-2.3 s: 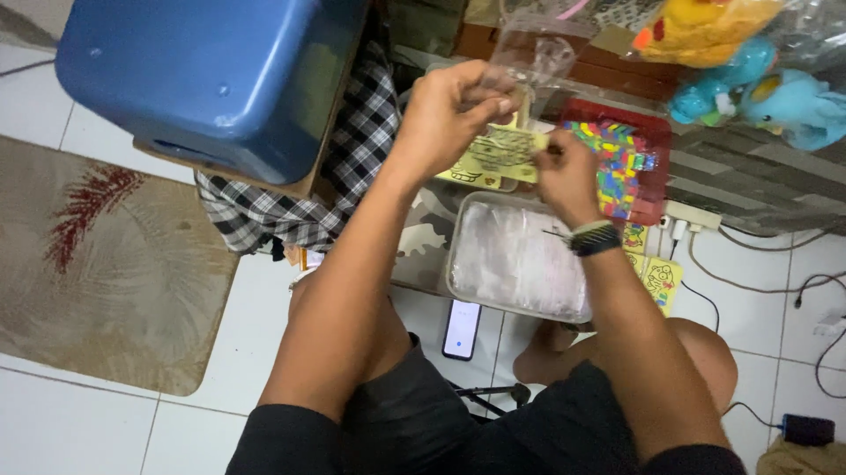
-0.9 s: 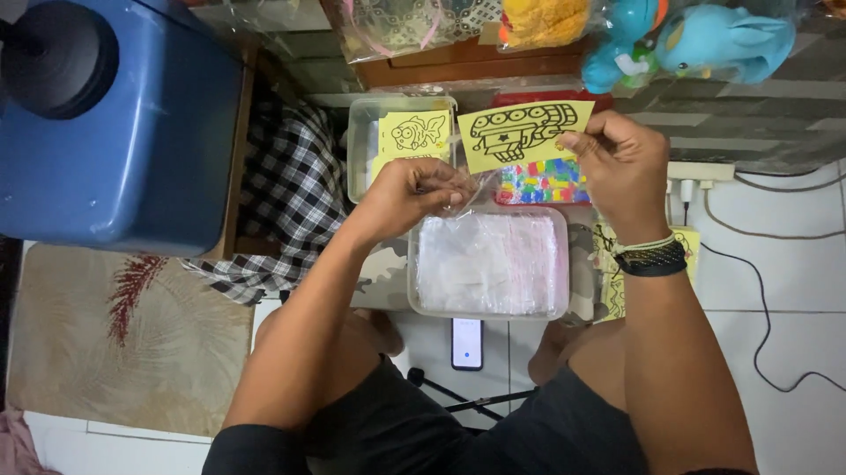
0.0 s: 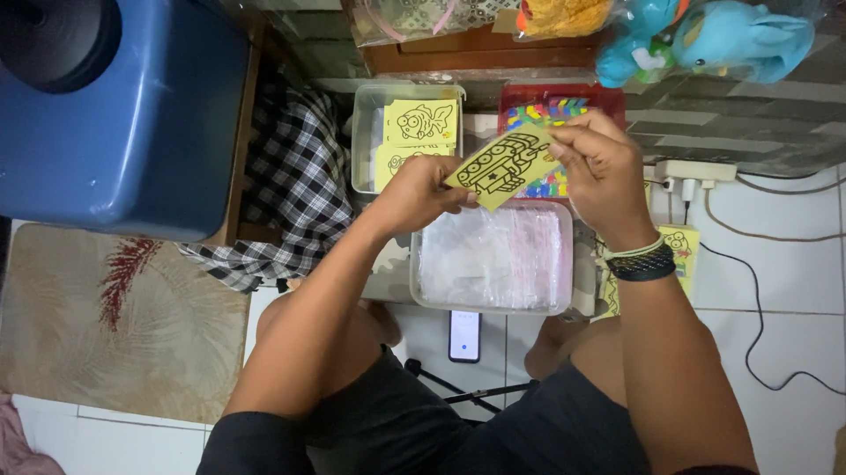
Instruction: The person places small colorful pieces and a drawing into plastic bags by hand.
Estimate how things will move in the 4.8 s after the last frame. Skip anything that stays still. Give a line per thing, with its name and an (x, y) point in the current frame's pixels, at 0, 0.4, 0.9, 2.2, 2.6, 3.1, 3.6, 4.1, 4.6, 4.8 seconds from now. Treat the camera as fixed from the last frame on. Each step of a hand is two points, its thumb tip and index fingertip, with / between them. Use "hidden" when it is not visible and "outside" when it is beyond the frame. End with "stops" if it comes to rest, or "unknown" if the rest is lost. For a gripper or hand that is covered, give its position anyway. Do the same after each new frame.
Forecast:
yellow tank drawing card: (505, 165) (484, 174) (464, 202) (449, 166) (450, 165) (451, 166) (474, 181) stops
clear plastic bag: (478, 178) (484, 172) (477, 184) (459, 144) (458, 144) (460, 145) (486, 166) (490, 169) stops
small strip of colorful pieces: hidden hidden hidden hidden (561, 158) (580, 117) (557, 119) (542, 130) (531, 142) (527, 150)
left hand: (468, 198)/(471, 190) (474, 191)/(477, 182) (477, 194)/(482, 179) (440, 172)/(447, 157) (439, 172)/(443, 160) (440, 172)/(444, 157) (461, 188)/(467, 177) stops
right hand: (552, 140)/(542, 140) (526, 152)/(525, 147) (489, 191)/(491, 177) (544, 184)/(551, 164) (562, 171)/(556, 168) (593, 120)/(593, 114) (565, 122)/(570, 115) (557, 135)/(553, 124) (544, 141)/(541, 133) (541, 150)/(536, 144)

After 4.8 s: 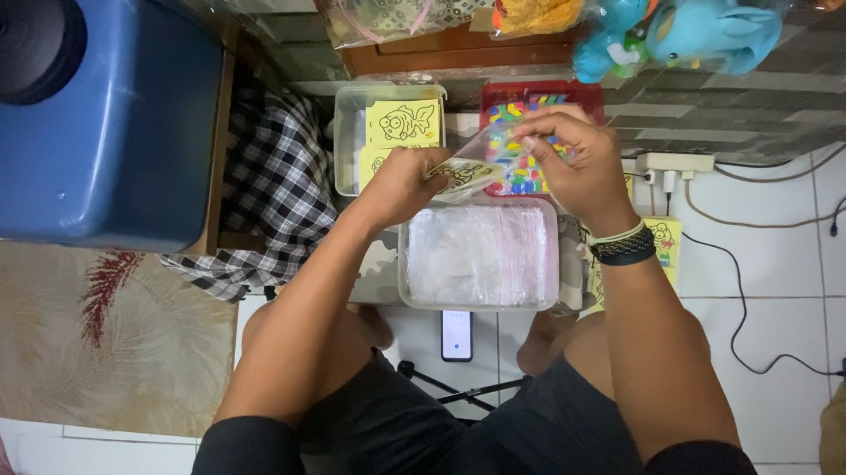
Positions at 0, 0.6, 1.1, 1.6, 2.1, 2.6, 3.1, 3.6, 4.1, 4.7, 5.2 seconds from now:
yellow tank drawing card: (460, 177) (463, 179) (457, 164) (466, 163) (430, 128) (434, 134) (432, 133) (440, 139) (460, 169) (477, 189) (474, 179)
clear plastic bag: (476, 162) (474, 166) (463, 154) (472, 149) (433, 112) (438, 112) (434, 112) (449, 116) (477, 154) (488, 176) (482, 167)
small strip of colorful pieces: (508, 141) (487, 162) (469, 164) (475, 175) (444, 152) (443, 158) (438, 159) (447, 162) (456, 184) (467, 210) (468, 206)
left hand: (441, 184)/(455, 171) (449, 187)/(458, 174) (453, 169)/(449, 166) (459, 183)/(467, 149) (416, 133)/(421, 126) (415, 142)/(418, 138) (414, 140)/(419, 133) (423, 146)/(430, 140) (440, 176)/(435, 177) (459, 200)/(452, 197) (461, 187)/(464, 181)
right hand: (521, 141)/(516, 135) (499, 147)/(493, 143) (543, 120)/(557, 80) (509, 135)/(505, 135) (506, 154)/(493, 138) (479, 179)/(476, 177) (481, 183)/(481, 184) (565, 125)/(556, 116) (563, 123)/(543, 120) (505, 156)/(494, 166) (504, 132)/(500, 120)

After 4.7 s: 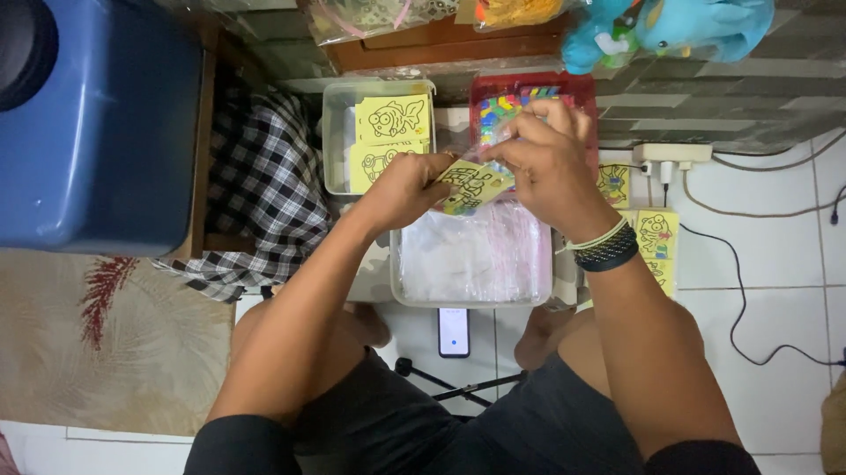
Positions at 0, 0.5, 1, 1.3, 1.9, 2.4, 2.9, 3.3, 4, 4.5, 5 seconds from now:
yellow tank drawing card: (469, 185) (466, 174) (467, 167) (467, 169) (460, 165) (465, 164) (458, 164) (465, 157) (452, 156) stops
clear plastic bag: (480, 172) (474, 162) (475, 152) (474, 151) (467, 145) (470, 145) (463, 138) (474, 127) (460, 129) stops
small strip of colorful pieces: (459, 207) (461, 202) (474, 194) (476, 191) (479, 186) (485, 184) (466, 188) (467, 184) (466, 179) stops
left hand: (451, 196)/(444, 194) (453, 183)/(457, 177) (461, 177)/(461, 175) (463, 177)/(466, 162) (446, 144)/(455, 137) (444, 134)/(451, 126) (426, 126)/(434, 99) (445, 144)/(433, 80) (443, 138)/(451, 110) (441, 137)/(448, 112) (436, 139)/(441, 122)
right hand: (497, 150)/(486, 161) (494, 127)/(489, 114) (488, 142)/(490, 143) (485, 138)/(486, 141) (493, 134)/(543, 52) (492, 138)/(491, 130) (504, 117)/(497, 144) (515, 108)/(498, 136) (502, 127)/(525, 67) (489, 133)/(492, 114) (493, 131)/(493, 119)

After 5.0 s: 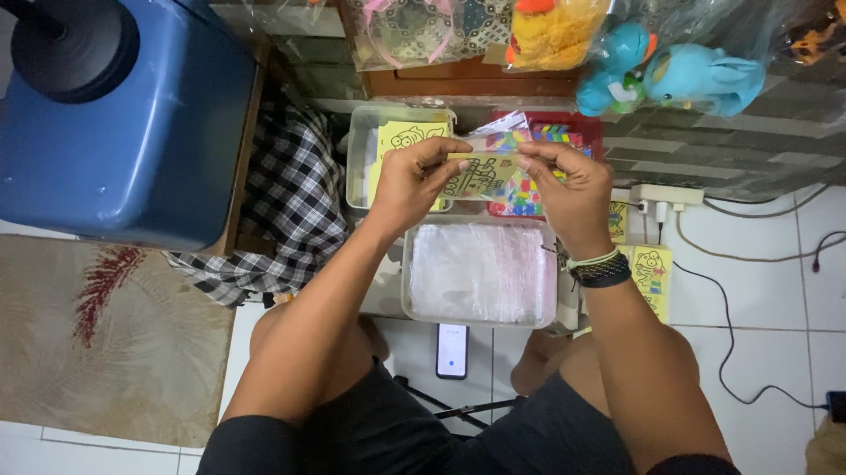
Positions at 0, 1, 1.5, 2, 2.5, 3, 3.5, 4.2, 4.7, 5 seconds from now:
yellow tank drawing card: (480, 175) (484, 185) (481, 177) (486, 168) (504, 169) (600, 173) (685, 189) (581, 197) (570, 201) (572, 204)
clear plastic bag: (486, 161) (488, 182) (487, 177) (491, 168) (509, 168) (603, 174) (687, 190) (581, 198) (570, 203) (573, 205)
small strip of colorful pieces: (494, 200) (498, 207) (495, 206) (502, 198) (521, 199) (596, 208) (684, 219) (580, 218) (564, 222) hidden
left hand: (465, 164)/(471, 149) (463, 170)/(467, 158) (457, 159)/(459, 156) (459, 159)/(451, 162) (465, 169)/(462, 165) (464, 249)/(475, 234) (445, 284)/(456, 257) (445, 302)/(465, 263) (458, 285)/(466, 256) (453, 275)/(458, 247)
right hand: (517, 160)/(518, 149) (529, 158)/(526, 157) (515, 171)/(520, 162) (517, 164)/(524, 160) (538, 160)/(545, 160) (618, 179)/(620, 177) (708, 191)/(708, 195) (591, 207)/(587, 204) (579, 212)/(587, 202) (590, 228)/(592, 223)

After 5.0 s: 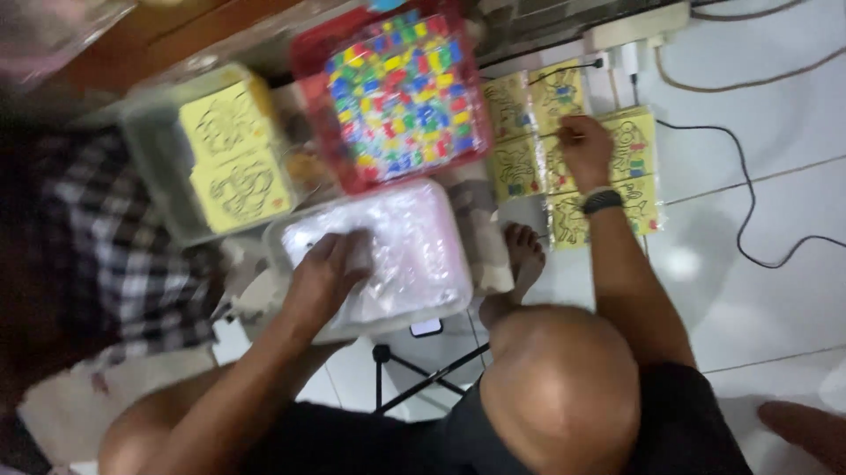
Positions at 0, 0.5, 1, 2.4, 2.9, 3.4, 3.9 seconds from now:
clear plastic bag: (377, 257) (372, 243) (265, 254) (224, 237) (234, 228) (230, 231) (212, 240)
left hand: (366, 272)/(360, 237) (361, 257)/(361, 252) (275, 257)/(287, 237) (238, 249)/(248, 229) (243, 248)/(253, 228) (249, 244)/(246, 228) (244, 257)/(244, 233)
right hand: (555, 128)/(556, 121) (506, 94)/(501, 60) (273, 285)/(259, 190) (238, 249)/(208, 187) (242, 226)/(216, 154) (239, 247)/(216, 179) (222, 269)/(231, 249)

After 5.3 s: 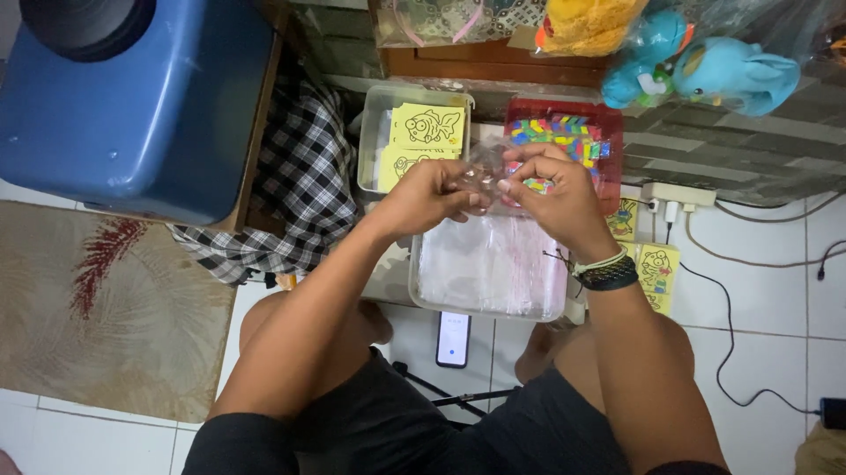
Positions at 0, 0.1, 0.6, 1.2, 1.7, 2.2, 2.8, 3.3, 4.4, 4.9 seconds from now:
clear plastic bag: (485, 178) (488, 179) (448, 103) (399, 77) (393, 70) (394, 69) (430, 71) (510, 127) (493, 174) (497, 168)
yellow car drawing card: (403, 165) (403, 165) (403, 165) (403, 165) (403, 165) (393, 179) (511, 153) (637, 90) (586, 103) (591, 105)
left hand: (474, 200)/(486, 181) (474, 200)/(480, 180) (435, 146)/(435, 124) (384, 127)/(382, 110) (377, 123)/(377, 106) (378, 122)/(377, 104) (419, 118)/(418, 102) (500, 152)/(504, 134) (488, 183)/(499, 173) (486, 191)/(494, 178)
right hand: (500, 190)/(508, 188) (499, 191)/(508, 189) (530, 155)/(530, 147) (425, 186)/(433, 164) (424, 181)/(437, 150) (428, 169)/(427, 165) (543, 162)/(548, 170) (622, 116)/(638, 112) (577, 139)/(632, 65) (589, 137)/(648, 66)

